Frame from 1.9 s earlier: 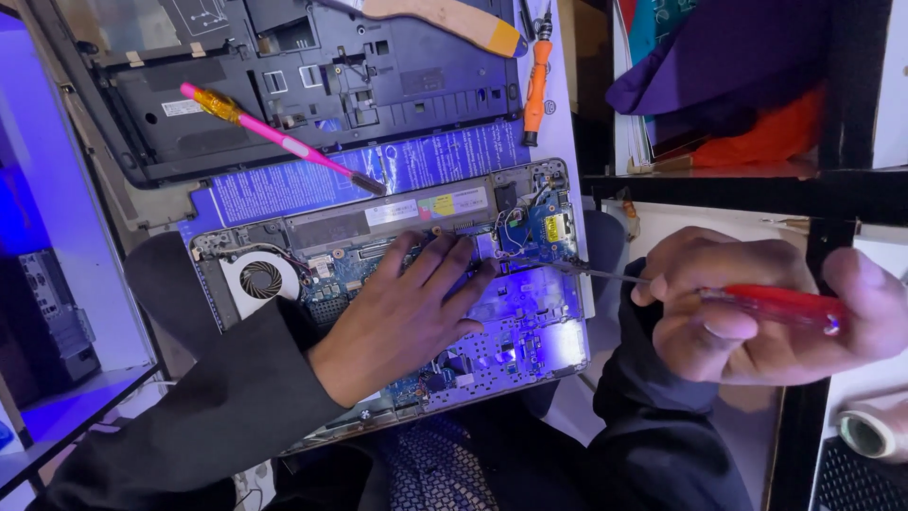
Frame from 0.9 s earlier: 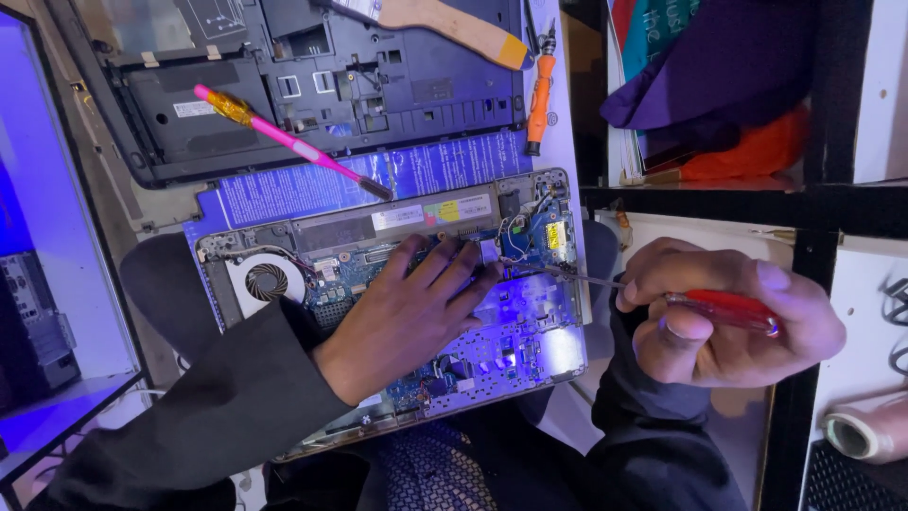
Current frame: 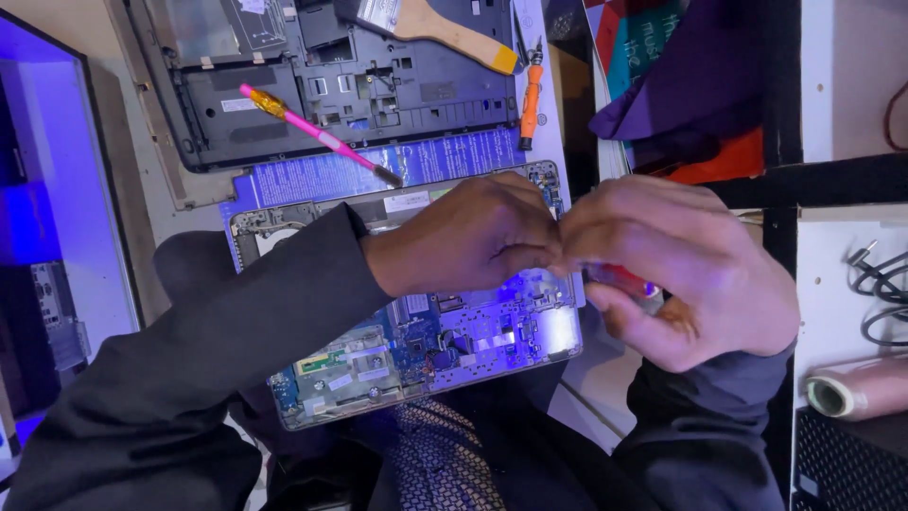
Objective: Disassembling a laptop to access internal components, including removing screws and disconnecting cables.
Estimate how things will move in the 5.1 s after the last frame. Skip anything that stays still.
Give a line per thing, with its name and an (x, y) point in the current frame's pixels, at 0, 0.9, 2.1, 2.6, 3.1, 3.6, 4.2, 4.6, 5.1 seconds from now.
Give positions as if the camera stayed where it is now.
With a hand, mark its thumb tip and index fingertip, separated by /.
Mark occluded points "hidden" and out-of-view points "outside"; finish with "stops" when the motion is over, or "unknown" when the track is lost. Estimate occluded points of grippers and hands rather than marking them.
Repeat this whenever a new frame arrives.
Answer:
red-handled screwdriver: (613, 275) (633, 248) (783, 291) (739, 294) (742, 284) (772, 279) (737, 278) (753, 291) (593, 253)
left hand: (564, 264)/(568, 268) (604, 269)/(548, 241) (517, 327)/(519, 308) (570, 320)/(532, 311) (568, 331)/(527, 304) (454, 269)/(456, 234) (479, 239)/(467, 225) (485, 245)/(472, 222) (487, 233)/(492, 231)
right hand: (585, 290)/(572, 269) (608, 256)/(627, 205) (898, 294)/(855, 245) (830, 281)/(791, 251) (830, 278)/(792, 246) (846, 293)/(836, 239) (802, 277)/(801, 237) (813, 281)/(803, 246) (563, 244)/(556, 230)

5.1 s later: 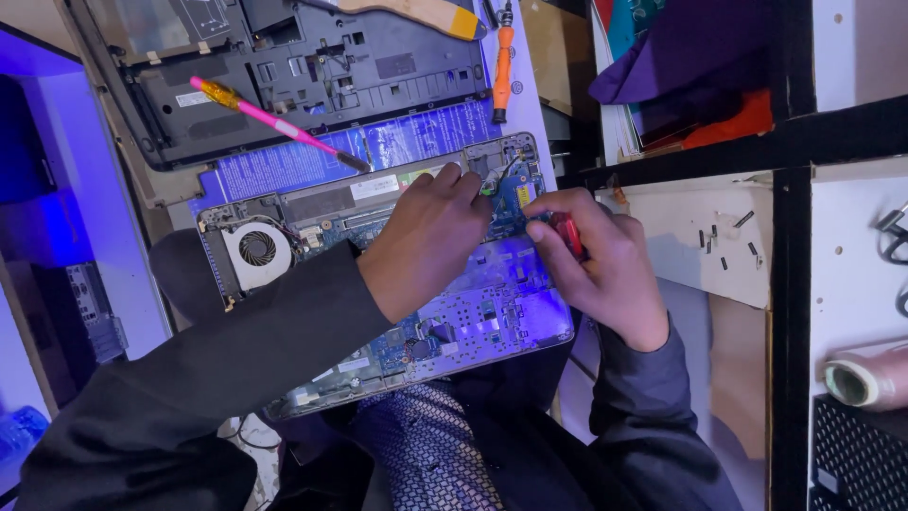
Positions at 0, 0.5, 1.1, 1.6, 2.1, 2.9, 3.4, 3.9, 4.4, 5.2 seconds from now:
red-handled screwdriver: (566, 234) (525, 237) (533, 226) (522, 235) (530, 234) (540, 231) (542, 231) (539, 232) (636, 192) (637, 275)
left hand: (465, 216)/(470, 214) (469, 218)/(479, 208) (478, 204)/(480, 202) (469, 204)/(454, 201) (480, 203)/(459, 183) (480, 184)/(447, 176) (461, 176)/(444, 201) (472, 200)/(459, 190) (463, 238)/(461, 211) (441, 227)/(450, 221)
right hand: (533, 225)/(525, 211) (504, 239)/(505, 221) (503, 230)/(499, 193) (501, 230)/(499, 223) (506, 235)/(506, 219) (506, 232)/(513, 219) (512, 230)/(513, 221) (507, 233)/(509, 221) (602, 187)/(581, 177) (668, 281)/(633, 265)

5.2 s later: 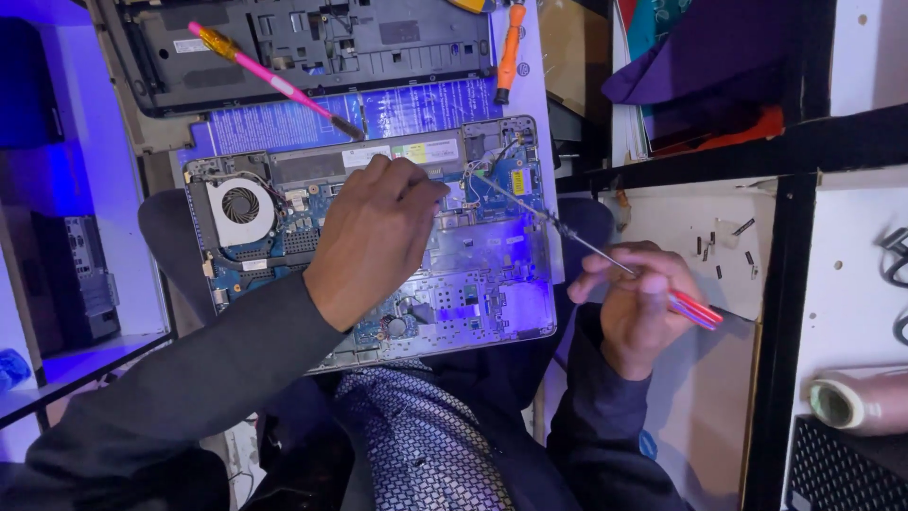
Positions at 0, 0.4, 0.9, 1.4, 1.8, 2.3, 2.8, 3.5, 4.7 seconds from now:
red-handled screwdriver: (624, 270) (612, 246) (616, 248) (614, 238) (612, 222) (606, 222) (616, 238) (647, 258) (647, 263)
left hand: (428, 201)/(439, 197) (438, 199)/(448, 199) (428, 204)/(451, 197) (431, 204)/(454, 197) (431, 202)/(454, 194) (435, 203)/(451, 197) (458, 182)/(449, 184) (466, 176)/(446, 160) (432, 193)/(428, 183)
right hand: (656, 277)/(622, 260) (645, 256)/(612, 242) (647, 254)/(613, 242) (653, 245)/(616, 239) (652, 216)/(622, 222) (644, 216)/(618, 220) (657, 238)/(630, 236) (679, 254)/(649, 255) (699, 270)/(669, 267)

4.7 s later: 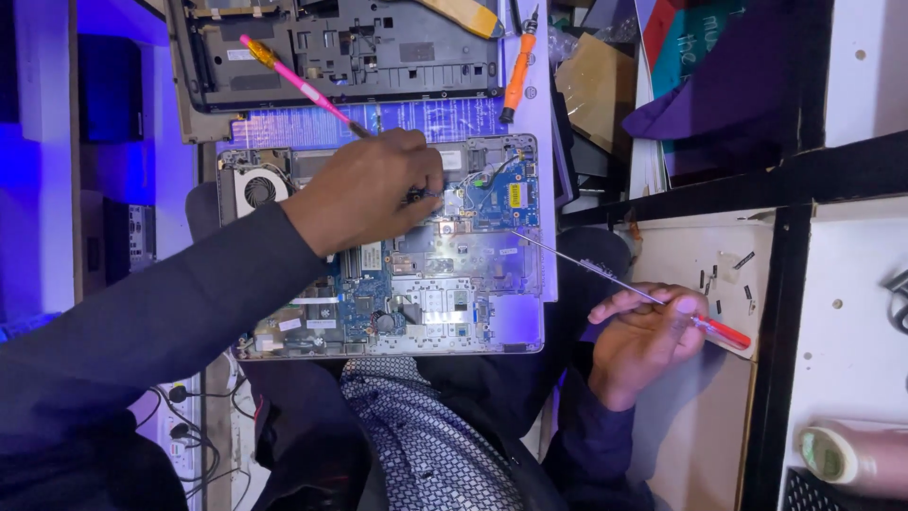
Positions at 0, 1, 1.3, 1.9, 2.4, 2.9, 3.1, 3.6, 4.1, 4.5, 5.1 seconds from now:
red-handled screwdriver: (641, 294) (574, 189) (520, 155) (519, 116) (449, 137) (443, 99) (424, 108) (472, 121) (521, 155) (557, 191) (638, 239)
left hand: (429, 201)/(427, 191) (448, 215)/(449, 184) (445, 219)/(441, 195) (445, 217)/(438, 195) (455, 177)/(469, 176) (479, 182)/(474, 175) (457, 154)/(483, 149) (476, 187)/(431, 145) (454, 227)/(447, 188) (460, 221)/(450, 193) (444, 214)/(437, 182)
right hand: (694, 305)/(664, 300) (590, 196)/(648, 128) (517, 139)/(581, 86) (479, 103)/(523, 90) (411, 159)/(425, 149) (396, 90)/(442, 65) (439, 90)/(405, 37) (447, 102)/(455, 62) (497, 142)/(551, 118) (550, 178)/(639, 141) (699, 216)/(757, 204)

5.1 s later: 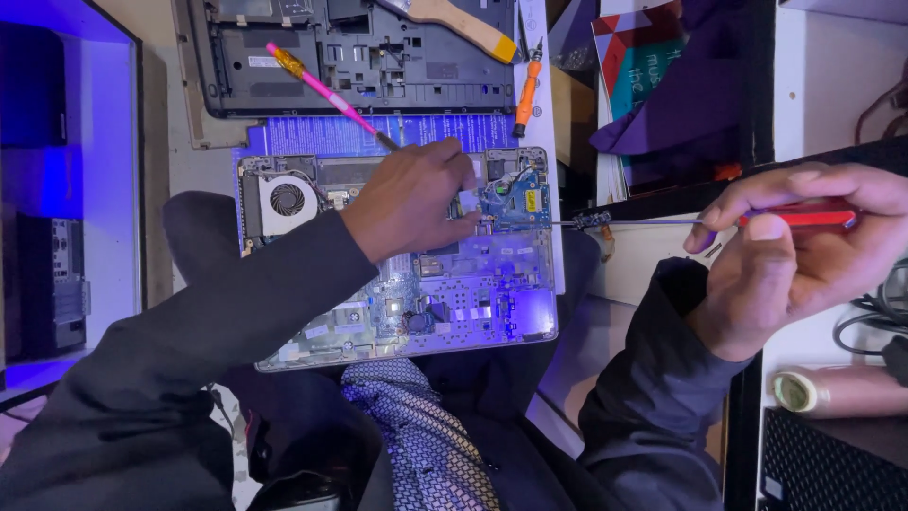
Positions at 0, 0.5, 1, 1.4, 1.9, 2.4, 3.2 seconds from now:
red-handled screwdriver: (717, 221) (740, 242) (744, 258) (715, 276) (660, 303) (636, 338) (629, 340)
small wireless card with white label: (468, 200) (465, 133) (463, 143) stops
left hand: (476, 217)/(466, 188) (469, 149)/(455, 127) (508, 255)/(517, 228) (500, 274)/(496, 260) (505, 310)/(504, 294) (477, 342)/(477, 321) (332, 361)/(323, 361)
right hand: (773, 201)/(810, 191) (813, 229)/(849, 213) (827, 257)/(848, 234) (775, 268)/(803, 252) (705, 297)/(732, 280) (699, 338)/(724, 321) (681, 372)/(682, 365)

